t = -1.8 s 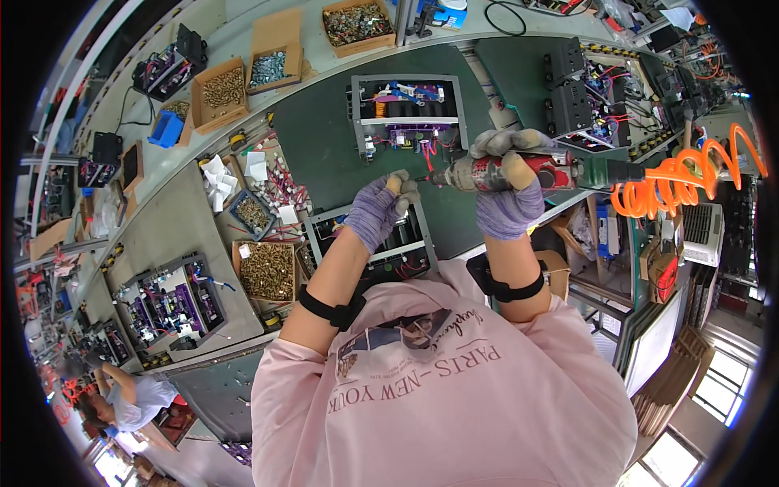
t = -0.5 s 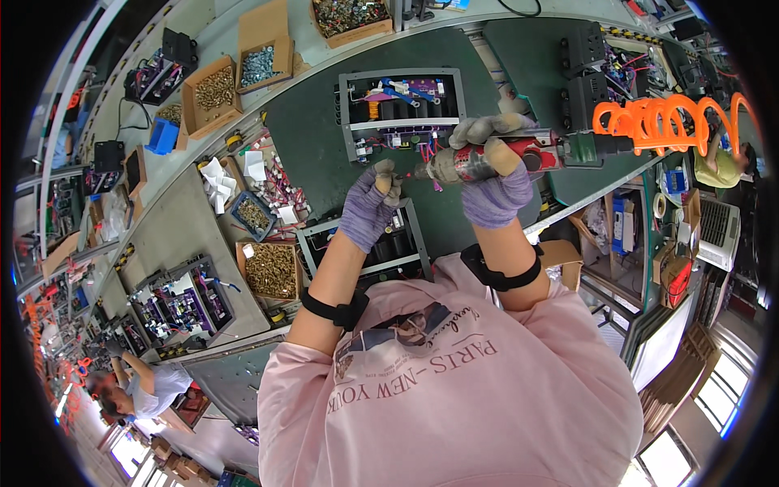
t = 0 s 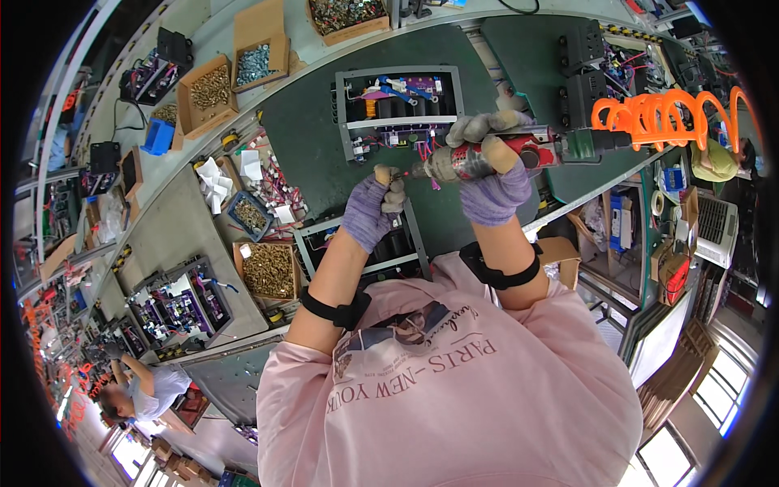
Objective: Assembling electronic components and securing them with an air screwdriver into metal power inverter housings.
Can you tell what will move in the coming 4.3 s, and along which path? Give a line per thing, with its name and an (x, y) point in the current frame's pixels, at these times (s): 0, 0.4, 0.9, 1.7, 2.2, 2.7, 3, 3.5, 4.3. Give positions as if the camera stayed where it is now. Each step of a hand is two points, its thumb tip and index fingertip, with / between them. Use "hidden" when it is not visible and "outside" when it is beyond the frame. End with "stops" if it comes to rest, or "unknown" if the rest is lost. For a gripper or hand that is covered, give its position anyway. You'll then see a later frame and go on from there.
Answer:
red air screwdriver: (489, 158) (496, 148) (529, 141) (533, 83) (511, 71) (509, 71) (500, 68) (492, 62) (472, 48)
left hand: (383, 173)/(396, 172) (398, 167)/(401, 162) (388, 124)/(399, 129) (402, 95)/(400, 88) (393, 93)/(392, 86) (387, 91)/(388, 82) (389, 92)/(387, 81) (409, 85)/(398, 81) (391, 83)/(385, 71)
right hand: (492, 145)/(499, 120) (500, 141)/(507, 119) (534, 130)/(543, 114) (516, 69)/(534, 62) (483, 61)/(499, 51) (484, 58)/(497, 49) (470, 58)/(489, 46) (457, 55)/(471, 44) (431, 48)/(444, 40)

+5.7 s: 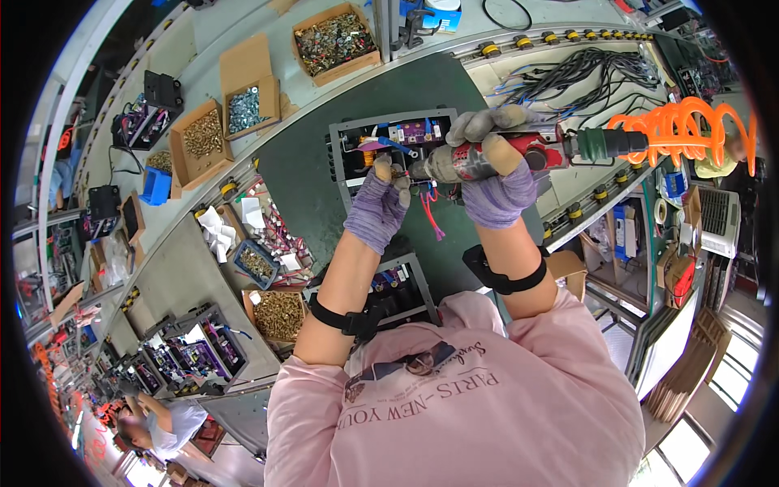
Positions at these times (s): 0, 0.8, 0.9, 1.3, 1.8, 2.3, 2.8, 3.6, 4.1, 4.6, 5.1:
red air screwdriver: (497, 157) (522, 142) (522, 141) (521, 131) (486, 114) (469, 103) (450, 96) (449, 101) (501, 119) (477, 155) (522, 183)
metal inverter chassis with purple board: (397, 152) (397, 152) (397, 152) (397, 152) (397, 152) (397, 152) (397, 152) (398, 159) (409, 153) (401, 153) (414, 182)
left hand: (380, 164)/(387, 163) (396, 158)/(400, 136) (391, 156)/(396, 137) (383, 149)/(380, 136) (387, 143)/(383, 132) (387, 140)/(378, 127) (399, 129)/(381, 114) (397, 124)/(387, 113) (382, 136)/(360, 114) (362, 203)/(341, 188) (328, 241)/(296, 215)
right hand: (492, 145)/(506, 116) (529, 126)/(543, 110) (530, 126)/(542, 109) (513, 113)/(532, 99) (452, 101)/(476, 80) (430, 99)/(450, 77) (412, 103)/(424, 85) (406, 108)/(417, 87) (465, 125)/(481, 104) (457, 174)/(473, 141) (488, 192)/(506, 176)

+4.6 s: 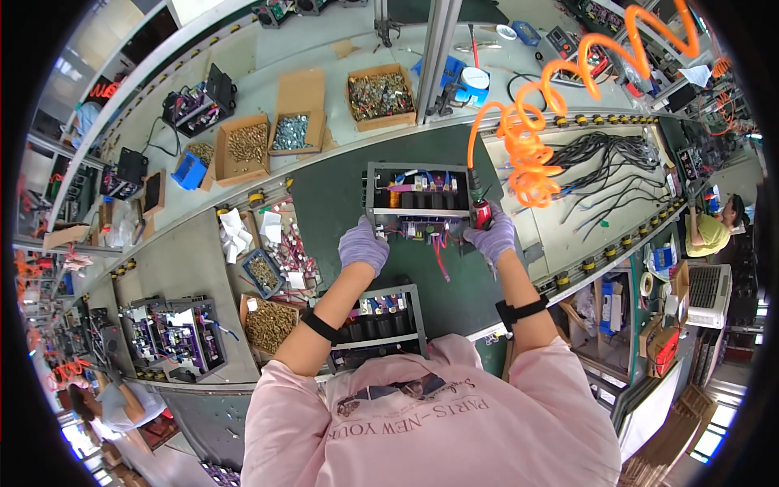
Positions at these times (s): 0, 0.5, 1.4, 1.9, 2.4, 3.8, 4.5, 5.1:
red air screwdriver: (482, 214) (516, 238) (455, 299) (517, 349) (529, 332) (383, 334) (458, 328) (514, 327)
metal inverter chassis with purple board: (419, 201) (427, 224) (427, 224) (427, 224) (636, 199) (666, 178) stops
metal inverter chassis with purple board: (375, 320) (375, 320) (381, 313) (438, 278) (584, 211) (653, 198) stops
dark green conveyor pallet: (402, 251) (402, 251) (402, 251) (402, 251) (566, 210) (627, 168) stops
gray conveyor pallet: (177, 282) (177, 282) (177, 282) (177, 282) (177, 282) (192, 316) (327, 265) (412, 240)
inverter chassis with loose blue wires: (189, 335) (189, 335) (189, 335) (189, 335) (189, 335) (200, 334) (382, 278) (479, 255)
inverter chassis with loose blue wires: (145, 330) (145, 330) (145, 330) (145, 330) (145, 330) (149, 337) (261, 300) (368, 272)
left hand: (378, 236)/(363, 220) (345, 258)/(323, 229) (348, 324)/(319, 287) (411, 309)/(398, 261) (490, 303)/(491, 258) (252, 358)/(239, 359) (364, 365)/(364, 341) (373, 344)/(383, 331)
right hand: (462, 227)/(481, 202) (487, 242)/(504, 232) (432, 308)/(446, 306) (499, 342)/(513, 335) (512, 325)/(526, 319) (367, 345)/(376, 332) (436, 329)/(450, 321) (493, 320)/(513, 314)

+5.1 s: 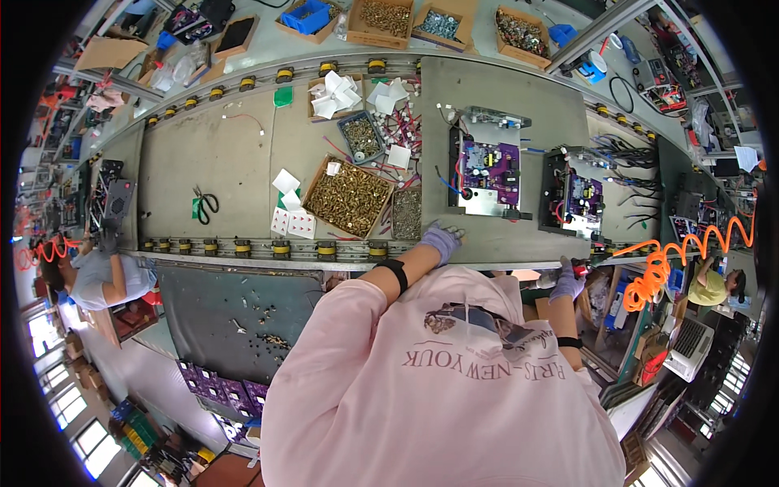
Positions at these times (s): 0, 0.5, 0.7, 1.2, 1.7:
red air screwdriver: (576, 270) (554, 283) (553, 294) (549, 296) (553, 305)
left hand: (449, 248)/(459, 239) (396, 151)/(392, 145) (396, 139)/(391, 129) (388, 135)/(380, 136) (370, 122)/(365, 114)
right hand: (561, 258)/(576, 260) (538, 274)/(553, 273) (538, 285)/(552, 286) (536, 288)/(548, 287) (542, 294)/(553, 296)

